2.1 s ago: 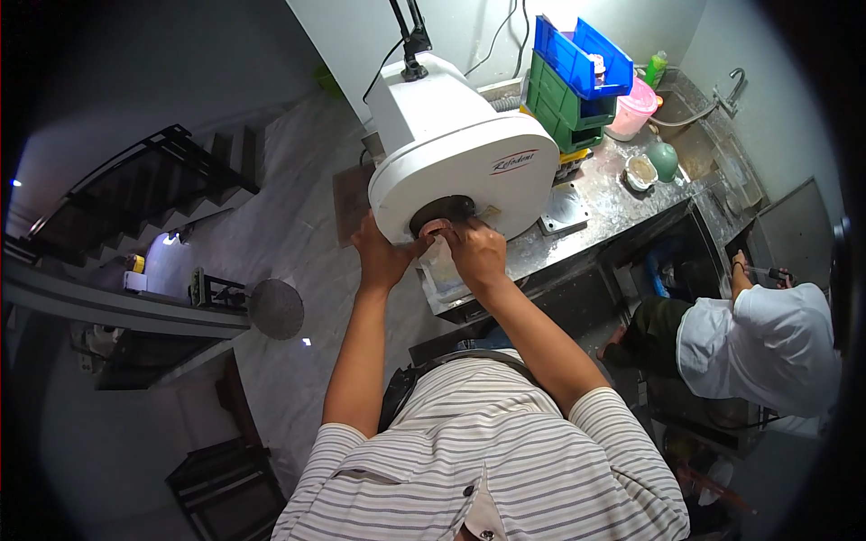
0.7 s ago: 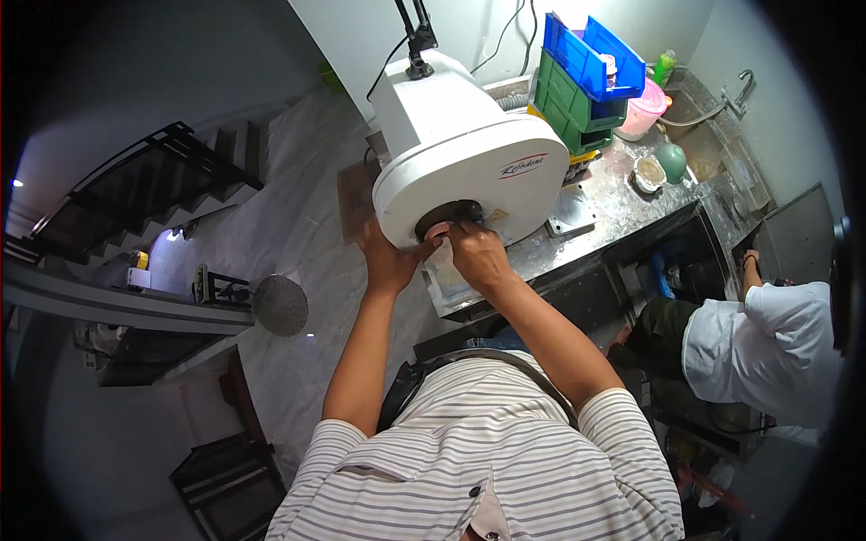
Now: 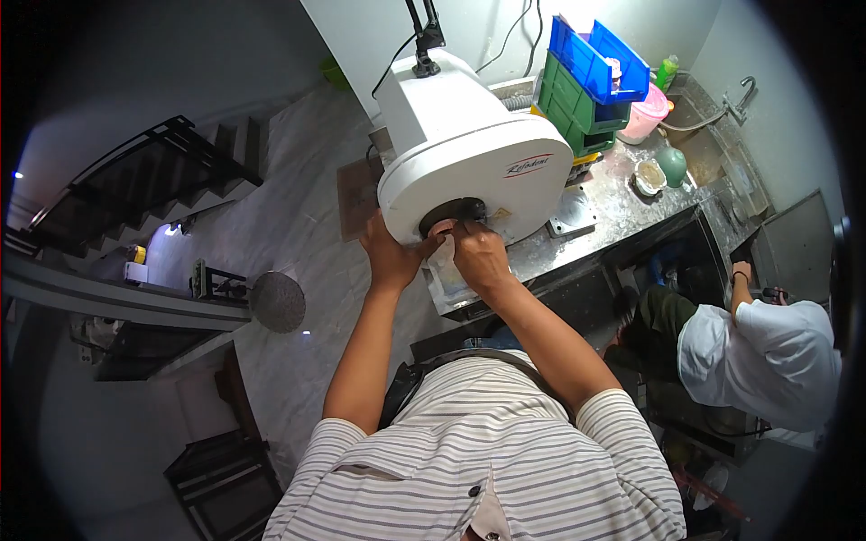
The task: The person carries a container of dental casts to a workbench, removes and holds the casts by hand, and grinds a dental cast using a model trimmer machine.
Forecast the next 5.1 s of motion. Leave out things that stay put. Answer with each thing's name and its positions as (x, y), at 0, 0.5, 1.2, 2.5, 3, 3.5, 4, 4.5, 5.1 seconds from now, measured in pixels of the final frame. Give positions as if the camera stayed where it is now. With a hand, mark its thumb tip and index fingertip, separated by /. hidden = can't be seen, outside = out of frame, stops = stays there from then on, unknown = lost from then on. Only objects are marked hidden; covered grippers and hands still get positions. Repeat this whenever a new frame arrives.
pink dental cast: (442, 226) (442, 226) (442, 227) (442, 226) (442, 226) (443, 226) (448, 231) (452, 242) (451, 228)
left hand: (442, 240)/(402, 203) (442, 241)/(404, 205) (443, 239)/(401, 205) (443, 239)/(403, 204) (442, 240)/(401, 204) (440, 243)/(400, 207) (440, 250)/(396, 208) (448, 252)/(435, 241) (446, 235)/(450, 235)
right hand: (459, 241)/(454, 233) (459, 239)/(448, 231) (456, 232)/(443, 231) (453, 229)/(441, 230) (458, 234)/(449, 232) (452, 228)/(443, 230) (462, 235)/(464, 237) (466, 245)/(474, 247) (464, 231)/(466, 235)

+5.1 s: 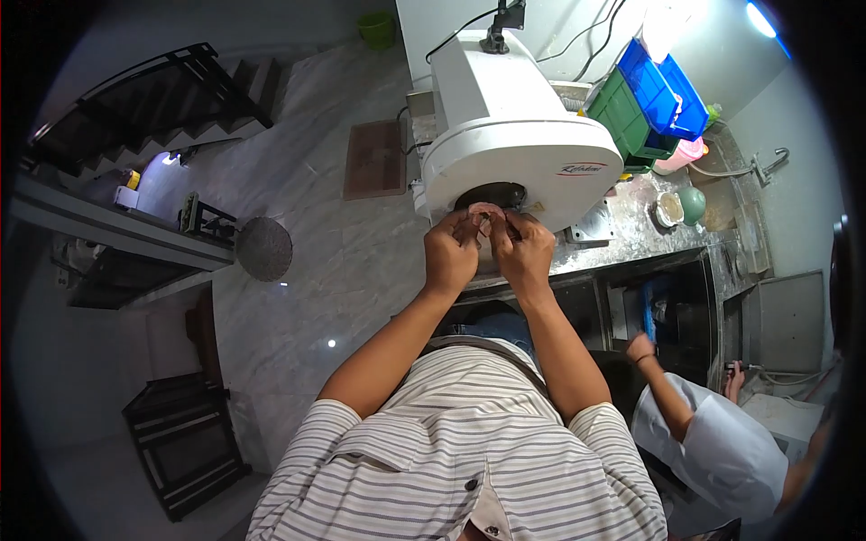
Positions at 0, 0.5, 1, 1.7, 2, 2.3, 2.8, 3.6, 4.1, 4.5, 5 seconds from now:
pink dental cast: (486, 210) (487, 203) (483, 201) (486, 203) (485, 203) (485, 204) (486, 217) (472, 231) (473, 251) stops
left hand: (479, 216)/(481, 216) (473, 212)/(476, 211) (470, 212)/(473, 216) (475, 210)/(475, 217) (477, 208)/(478, 217) (478, 207)/(478, 216) (475, 218)/(475, 220) (459, 233)/(453, 223) (460, 250)/(467, 239) (461, 252)/(465, 241) (463, 254)/(462, 246)
right hand: (500, 216)/(500, 221) (504, 208)/(488, 202) (500, 206)/(489, 206) (497, 210)/(490, 208) (496, 207)/(495, 221) (499, 210)/(496, 224) (497, 225)/(495, 225) (483, 233)/(477, 233) (480, 241)/(477, 242) (476, 252)/(471, 248) (467, 258)/(469, 261)

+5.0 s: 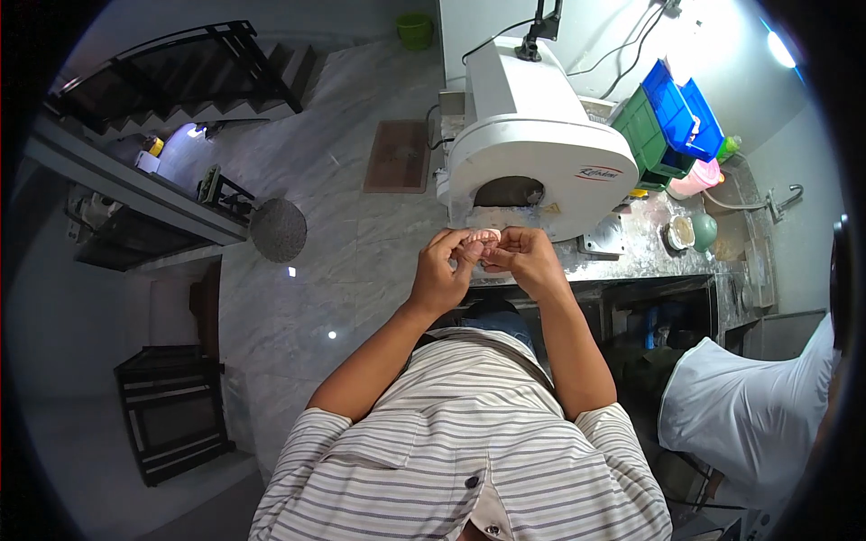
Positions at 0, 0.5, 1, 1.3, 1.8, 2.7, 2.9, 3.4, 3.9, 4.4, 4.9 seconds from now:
pink dental cast: (482, 242) (484, 245) (484, 246) (490, 245) (492, 226) (492, 201) stops
left hand: (478, 242)/(477, 235) (477, 247)/(474, 246) (476, 243)/(477, 253) (484, 246)/(487, 250) (477, 229)/(479, 216) (486, 208)/(435, 154) (489, 211)/(449, 161) (488, 208)/(451, 166) stops
right hand: (481, 247)/(483, 252) (482, 248)/(487, 255) (500, 242)/(496, 229) (503, 241)/(499, 230) (509, 230)/(510, 215) (502, 212)/(504, 209) (502, 209)/(494, 206) (507, 220)/(498, 204) (503, 219)/(497, 203) (507, 217)/(503, 205) (501, 219)/(499, 210)

